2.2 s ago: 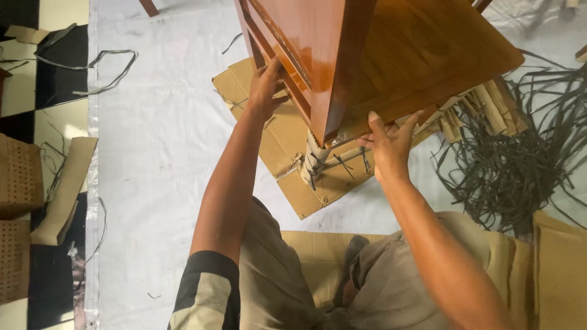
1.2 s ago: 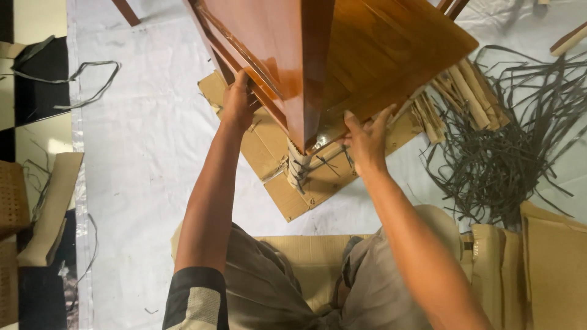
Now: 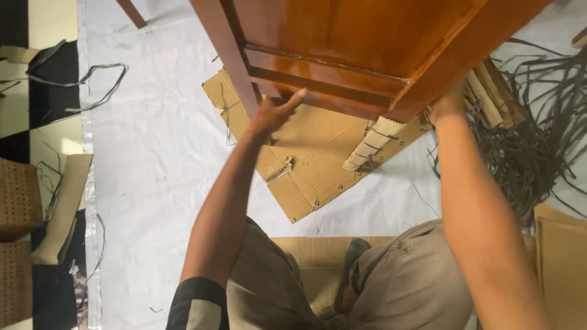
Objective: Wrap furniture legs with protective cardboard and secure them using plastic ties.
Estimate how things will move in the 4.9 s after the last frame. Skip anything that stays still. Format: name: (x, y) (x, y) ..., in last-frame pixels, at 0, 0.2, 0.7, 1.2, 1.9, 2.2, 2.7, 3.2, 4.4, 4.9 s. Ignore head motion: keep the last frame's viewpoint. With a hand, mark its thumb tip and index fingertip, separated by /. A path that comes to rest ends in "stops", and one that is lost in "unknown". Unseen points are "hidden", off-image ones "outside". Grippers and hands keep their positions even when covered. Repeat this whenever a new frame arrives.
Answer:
left hand: (309, 92)/(297, 109) (257, 86)/(226, 87) (265, 86)/(244, 73) (272, 105)/(248, 102) (296, 119)/(275, 120) (295, 119)/(279, 118) (294, 135)/(274, 120) (347, 193)/(338, 182) (353, 255)/(358, 234) (358, 229)/(358, 209)
right hand: (453, 48)/(442, 53) (449, 74)/(440, 77) (444, 94)/(429, 95) (456, 63)/(440, 71) (471, 52)/(451, 52) (469, 51)/(451, 53) (452, 65)/(438, 69) (430, 136)/(419, 139) (441, 202)/(440, 194) (433, 173)/(436, 168)

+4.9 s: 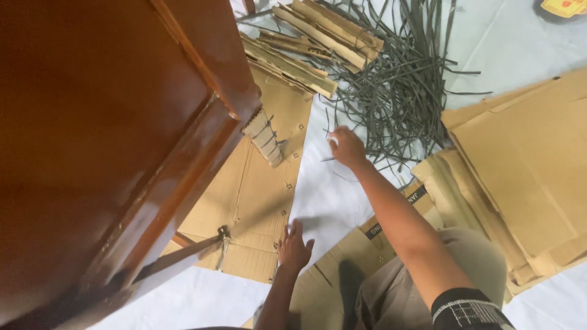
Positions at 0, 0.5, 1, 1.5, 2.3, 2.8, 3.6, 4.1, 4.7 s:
folded cardboard sleeve: (292, 66) (291, 69) (298, 133) (286, 184) (200, 242) (156, 280) (155, 271) (165, 264) (173, 251)
left hand: (311, 242)/(298, 222) (314, 250)/(302, 224) (315, 245)/(305, 226) (278, 223)/(277, 217) (218, 276)/(202, 267) (183, 284)/(165, 289) (173, 279)/(148, 266) (190, 269)/(148, 271) (275, 248)/(264, 239)
right hand: (331, 142)/(330, 136) (326, 112)/(324, 103) (309, 168)/(314, 165) (307, 225)/(307, 215) (246, 270)/(243, 251) (178, 293)/(171, 262) (139, 299)/(152, 268) (158, 291)/(160, 257) (295, 212)/(298, 203)

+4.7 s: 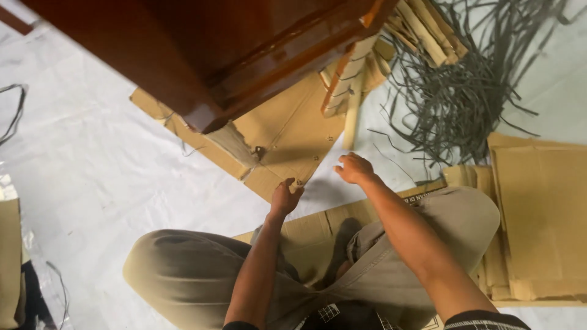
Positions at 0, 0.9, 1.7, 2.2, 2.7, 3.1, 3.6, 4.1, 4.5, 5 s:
folded cardboard sleeve: (232, 144) (232, 144) (232, 144) (220, 146) (213, 147) (213, 162) (205, 167) (199, 172) (197, 173) (190, 178)
dark plastic tie: (385, 138) (383, 162) (250, 172) (228, 135) (214, 154) (209, 155) (207, 157) (208, 156) (160, 146) (163, 156)
left hand: (302, 190)/(293, 180) (309, 181)/(305, 174) (247, 173)/(246, 171) (220, 152)/(184, 133) (222, 156)/(201, 133) (198, 162)/(197, 130) (177, 137)/(184, 127) (179, 137)/(186, 130) (184, 135)/(186, 135) (179, 144)/(183, 142)
right hand: (336, 167)/(340, 163) (355, 153)/(354, 155) (270, 172)/(273, 169) (248, 128)/(246, 127) (217, 158)/(217, 151) (197, 157)/(217, 143) (191, 158)/(220, 150) (196, 157)/(224, 150) (199, 155)/(227, 149) (210, 150)/(227, 138)

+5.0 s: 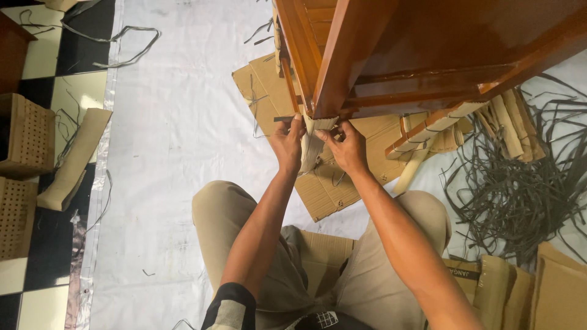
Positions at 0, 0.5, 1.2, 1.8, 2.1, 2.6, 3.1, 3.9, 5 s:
dark plastic tie: (288, 119) (320, 131) (319, 133) (315, 140) (314, 141) (311, 146) (309, 140) (312, 136) (317, 135)
left hand: (299, 117)/(298, 117) (306, 126)/(308, 127) (311, 134)/(311, 133) (311, 142)/(309, 140) (313, 150)/(310, 148) (308, 154)/(310, 154) (303, 139)/(304, 140) (303, 132)/(305, 128) (305, 128)/(310, 123)
right hand: (319, 132)/(332, 130) (320, 133)/(332, 132) (329, 130)/(329, 134) (316, 147)/(316, 148) (313, 144)/(311, 145) (311, 143)/(313, 144) (309, 145)/(313, 144) (310, 154)/(309, 148) (318, 143)/(334, 132)

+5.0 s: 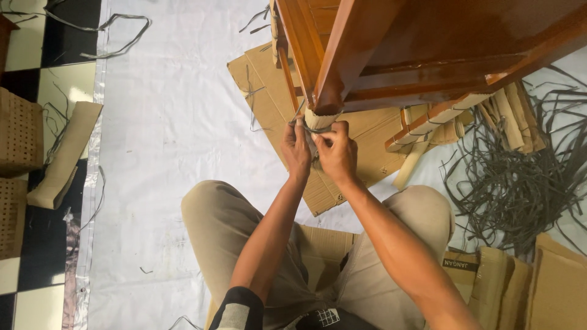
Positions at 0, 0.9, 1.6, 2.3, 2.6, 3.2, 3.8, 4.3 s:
left hand: (300, 122)/(305, 116) (298, 115)/(303, 114) (288, 127)/(294, 125) (285, 130)/(296, 127) (303, 126)/(305, 129) (304, 128)/(306, 130) (308, 143)/(308, 137) (286, 122)/(299, 134)
right hand: (314, 137)/(330, 126) (312, 145)/(326, 121) (311, 143)/(310, 129) (309, 137)/(308, 138) (309, 138)/(310, 140) (315, 137)/(314, 132) (315, 140)/(311, 137) (314, 137)/(315, 131)

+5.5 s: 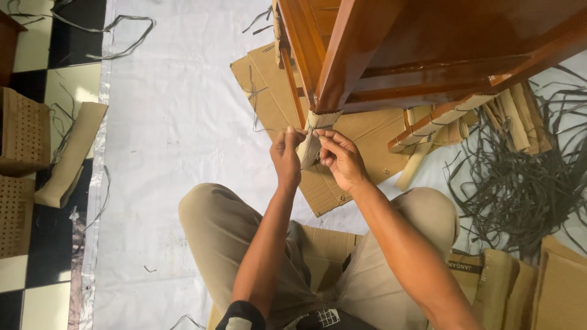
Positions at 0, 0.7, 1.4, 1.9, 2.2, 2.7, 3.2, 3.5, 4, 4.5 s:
folded cardboard sleeve: (312, 136) (312, 136) (312, 136) (312, 136) (312, 136) (312, 136) (312, 136) (312, 136) (324, 139) (327, 135)
left hand: (288, 126)/(300, 138) (275, 130)/(306, 134) (308, 130)/(308, 135) (309, 132)/(310, 137) (303, 129)/(306, 134) (305, 133)/(305, 133) (297, 115)/(299, 117) (301, 110)/(303, 113) (307, 134)/(309, 117) (326, 143)/(312, 122)
right hand: (323, 138)/(317, 130) (313, 136)/(314, 134) (316, 136)/(316, 135) (315, 139)/(313, 132) (314, 140)/(310, 132) (313, 143)/(313, 136) (319, 144)/(321, 143) (316, 151)/(318, 149) (322, 162)/(322, 156) (339, 181)/(335, 177)

